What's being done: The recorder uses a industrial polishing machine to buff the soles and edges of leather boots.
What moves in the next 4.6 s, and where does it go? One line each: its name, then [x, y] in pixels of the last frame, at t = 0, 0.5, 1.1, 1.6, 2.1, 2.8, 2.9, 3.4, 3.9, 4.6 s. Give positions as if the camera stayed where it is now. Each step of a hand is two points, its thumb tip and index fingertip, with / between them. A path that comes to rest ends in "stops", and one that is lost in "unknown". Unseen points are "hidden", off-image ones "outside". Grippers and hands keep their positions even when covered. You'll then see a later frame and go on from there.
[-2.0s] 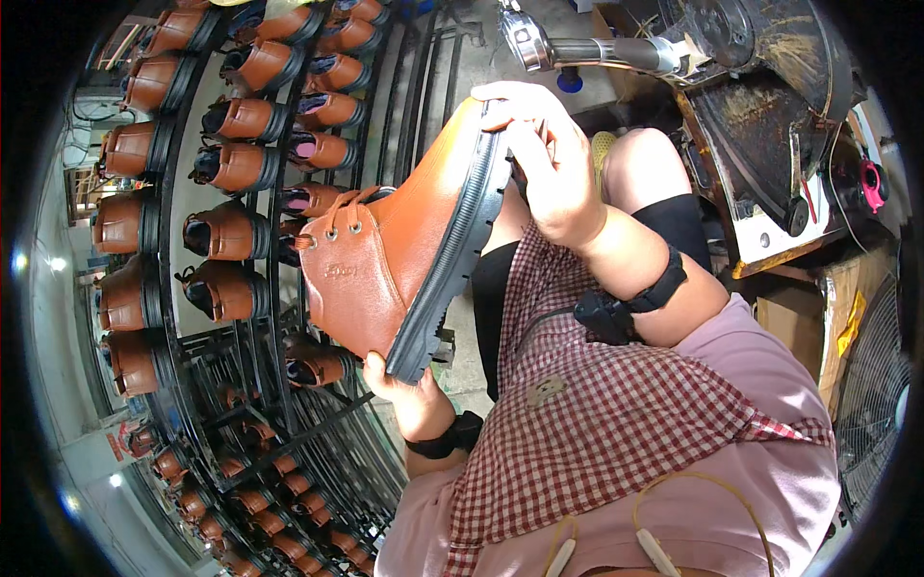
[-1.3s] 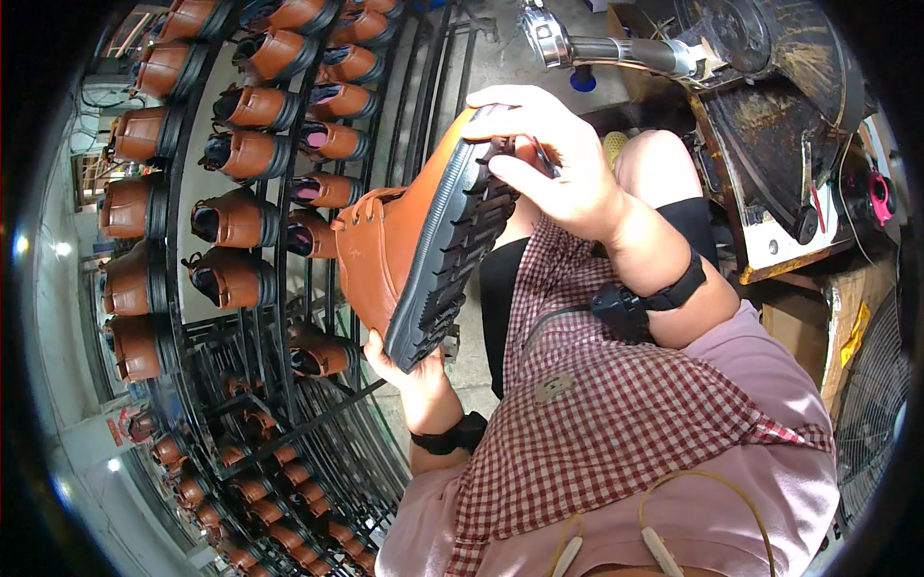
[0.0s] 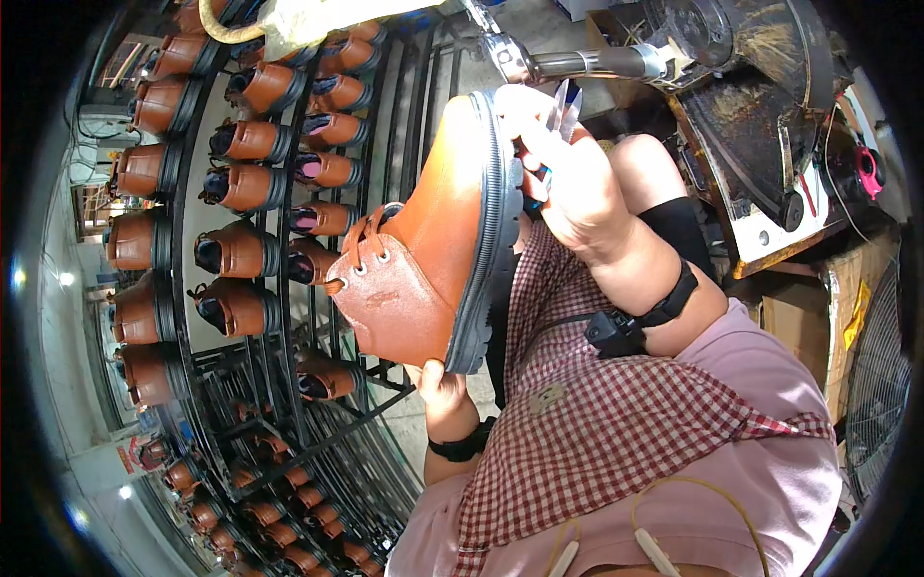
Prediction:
brown leather boot: [430, 248] [422, 265] [448, 285] [489, 271] [506, 317] [499, 314] [511, 312] [494, 312] [475, 307] [470, 300]
blue-handled thread snips: [557, 127] [540, 154] [576, 141] [582, 188] [587, 234] [563, 212] [560, 209] [544, 195] [496, 225] [507, 186]
left hand: [429, 367]/[405, 314] [405, 369]/[409, 315] [407, 378]/[416, 329] [487, 350]/[477, 326] [465, 347]/[493, 326] [483, 367]/[497, 367] [492, 372]/[494, 382] [478, 361]/[493, 355] [471, 359]/[488, 346] [452, 363]/[465, 356]
right hand: [535, 126]/[502, 114] [474, 196]/[470, 108] [524, 167]/[508, 152] [562, 172]/[534, 147] [560, 272]/[514, 228] [536, 253]/[531, 198] [541, 239]/[539, 185] [509, 249]/[487, 206] [466, 255]/[447, 233] [488, 219]/[463, 190]

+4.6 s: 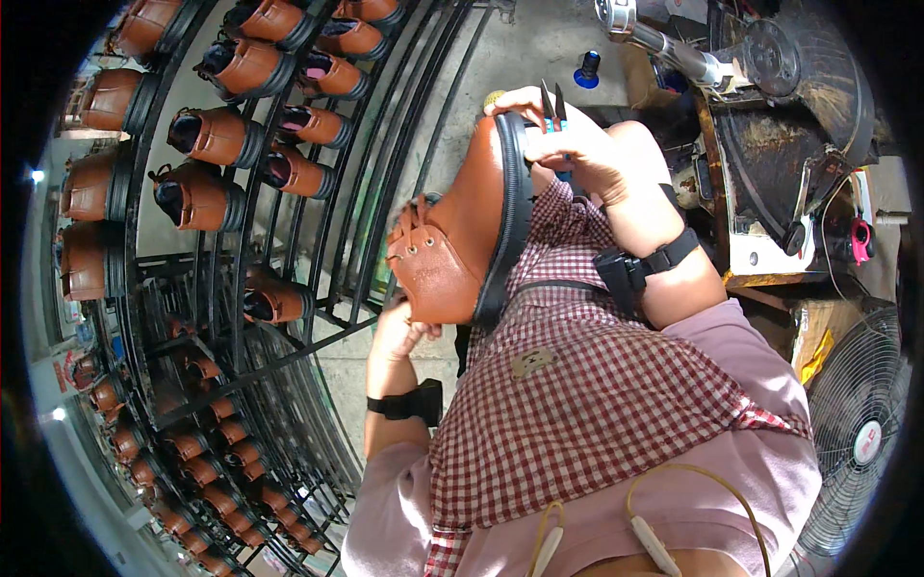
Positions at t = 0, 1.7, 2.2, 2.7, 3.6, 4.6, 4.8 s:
brown leather boot: [465, 234] [376, 251] [383, 253] [504, 211] [526, 28] [660, 104] [664, 96]
blue-handled thread snips: [556, 121] [590, 156] [586, 165] [646, 125] [661, 53] [738, 169] [737, 171]
left hand: [419, 303]/[433, 299] [320, 307]/[285, 300] [312, 326]/[277, 296] [434, 322]/[408, 283] outside outside [618, 20]/outside
right hand: [528, 146]/[504, 113] [550, 196]/[527, 129] [541, 208]/[509, 141] [575, 189]/[571, 94] [654, 48]/[663, 48] [693, 161]/[693, 132] [692, 164]/[692, 131]

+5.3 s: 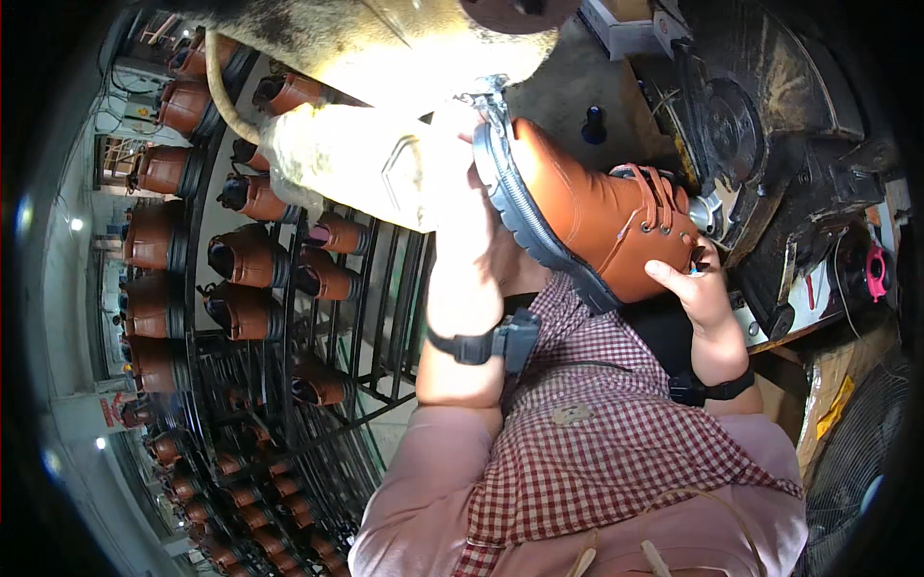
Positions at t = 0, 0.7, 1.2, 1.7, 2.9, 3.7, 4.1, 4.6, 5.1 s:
brown leather boot: [589, 219] [580, 189] [586, 206] [590, 218] [588, 224] [588, 222] [587, 221] [590, 233] [590, 243]
blue-handled thread snips: [694, 263] [677, 227] [686, 253] [694, 266] hidden [693, 268] [695, 267] [697, 285] [707, 287]
left hand: [451, 132]/[481, 99] [468, 117]/[500, 98] [466, 125]/[506, 110] [458, 116]/[504, 112] [425, 126]/[424, 106] [446, 134]/[446, 121] [464, 150]/[469, 109] [452, 123]/[491, 95] [468, 146]/[488, 113]
right hand: [648, 267]/[651, 227] [636, 230]/[639, 204] [644, 251]/[647, 216] [648, 265]/[651, 225] unknown

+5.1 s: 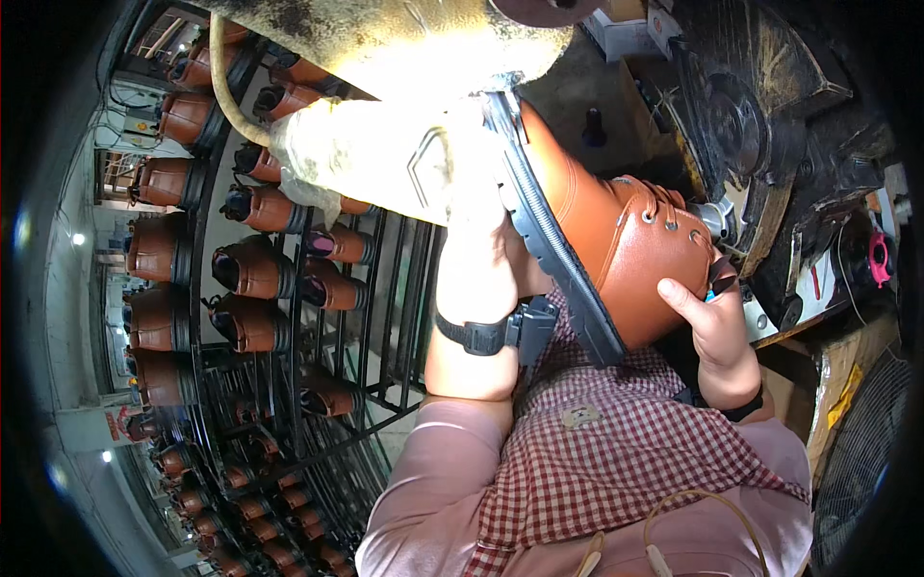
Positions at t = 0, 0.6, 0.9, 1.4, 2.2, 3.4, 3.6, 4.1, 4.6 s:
brown leather boot: [603, 242] [598, 244] [602, 247] [603, 252] [514, 222] [441, 324] [463, 350] [463, 353] [478, 361]
blue-handled thread snips: [718, 281] [716, 279] [718, 276] [715, 271] [685, 236] [495, 266] [451, 292] [469, 279] [493, 262]
left hand: [482, 148]/[497, 115] [483, 212]/[512, 170] [584, 332]/[514, 230] [571, 320]/[515, 221] [429, 182]/[442, 141] [386, 371]/[396, 314] [401, 388]/[404, 344] [402, 411]/[411, 352] [412, 402]/[421, 354]
right hand: [661, 284]/[661, 232] [661, 279]/[657, 224] [666, 274]/[660, 224] [667, 270]/[660, 223] [712, 188]/[673, 205] [474, 281]/[490, 255] [437, 296]/[452, 278] [470, 276]/[487, 274] [501, 275]/[507, 267]

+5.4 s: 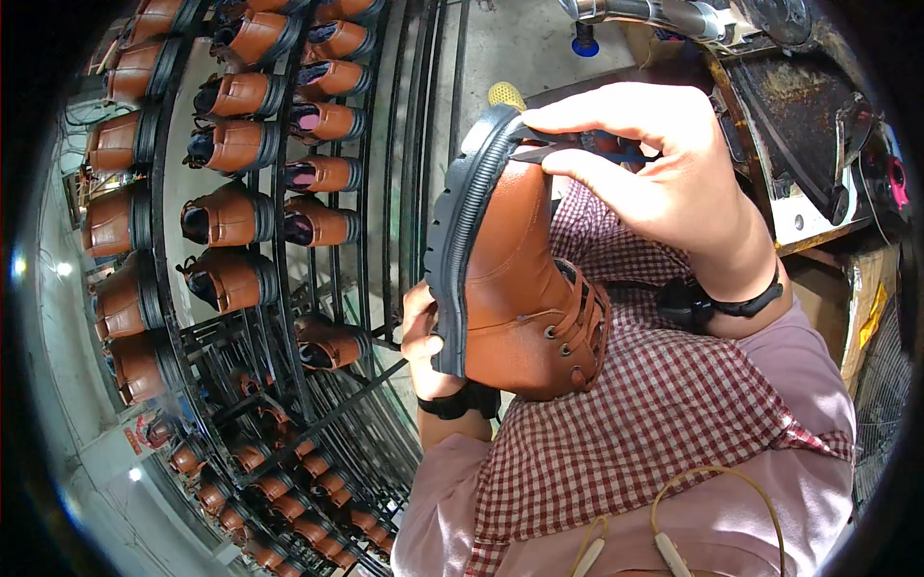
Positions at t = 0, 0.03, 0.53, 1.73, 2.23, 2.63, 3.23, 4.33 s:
brown leather boot: [508, 271] [508, 271] [509, 266] [520, 270] [525, 264] [527, 268] [525, 274] [532, 276]
blue-handled thread snips: [575, 150] [574, 150] [565, 145] [586, 167] [593, 121] [587, 128] [599, 161] [634, 161]
left hand: [431, 336]/[440, 269] [432, 335]/[440, 270] [437, 347]/[439, 279] [443, 353]/[457, 286] [448, 340]/[473, 284] [445, 343]/[479, 297] [447, 362]/[453, 291] [451, 357]/[457, 292]
right hand: [568, 156]/[544, 121] [569, 156]/[544, 121] [532, 151]/[539, 124] [576, 182]/[577, 145] [596, 103]/[571, 98] [577, 143]/[579, 104] [591, 179]/[582, 132] [583, 174]/[572, 129]

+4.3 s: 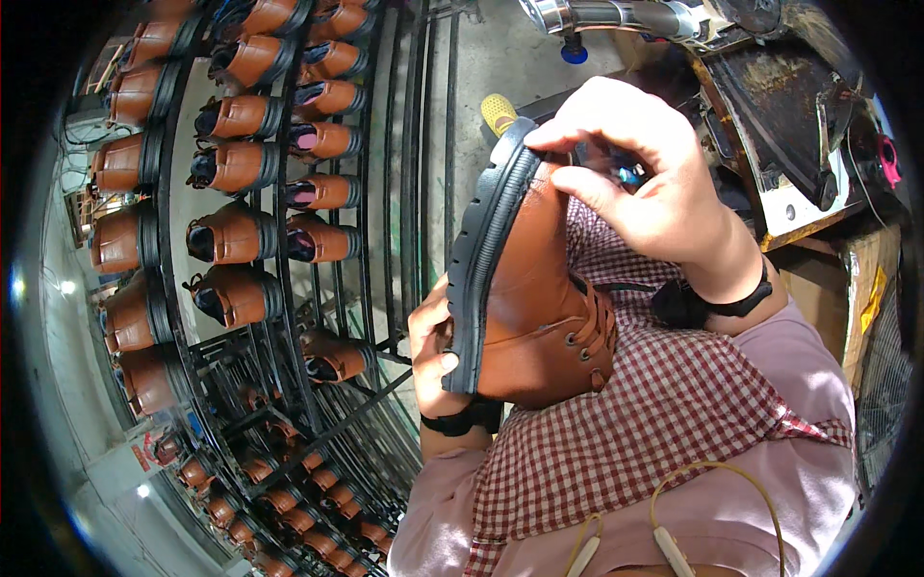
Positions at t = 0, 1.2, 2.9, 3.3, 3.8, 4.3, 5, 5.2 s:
brown leather boot: [524, 281] [533, 279] [536, 282] [537, 281] [493, 262] [356, 275] [409, 328] [402, 347]
blue-handled thread snips: [606, 164] [611, 169] [598, 183] [625, 108] [587, 103] [588, 144] [506, 219] [476, 255]
left hand: [449, 362]/[452, 300] [458, 355]/[454, 291] [463, 359]/[471, 286] [461, 362]/[470, 291] [424, 326]/[451, 278] [392, 301]/[402, 246] [430, 356]/[450, 357] [435, 366]/[447, 359]
right hand: [559, 181]/[545, 139] [581, 182]/[584, 118] [590, 190]/[607, 153] [627, 132]/[654, 105] [550, 116]/[543, 118] [553, 161]/[553, 161] [464, 266]/[448, 248] [434, 303]/[425, 289]

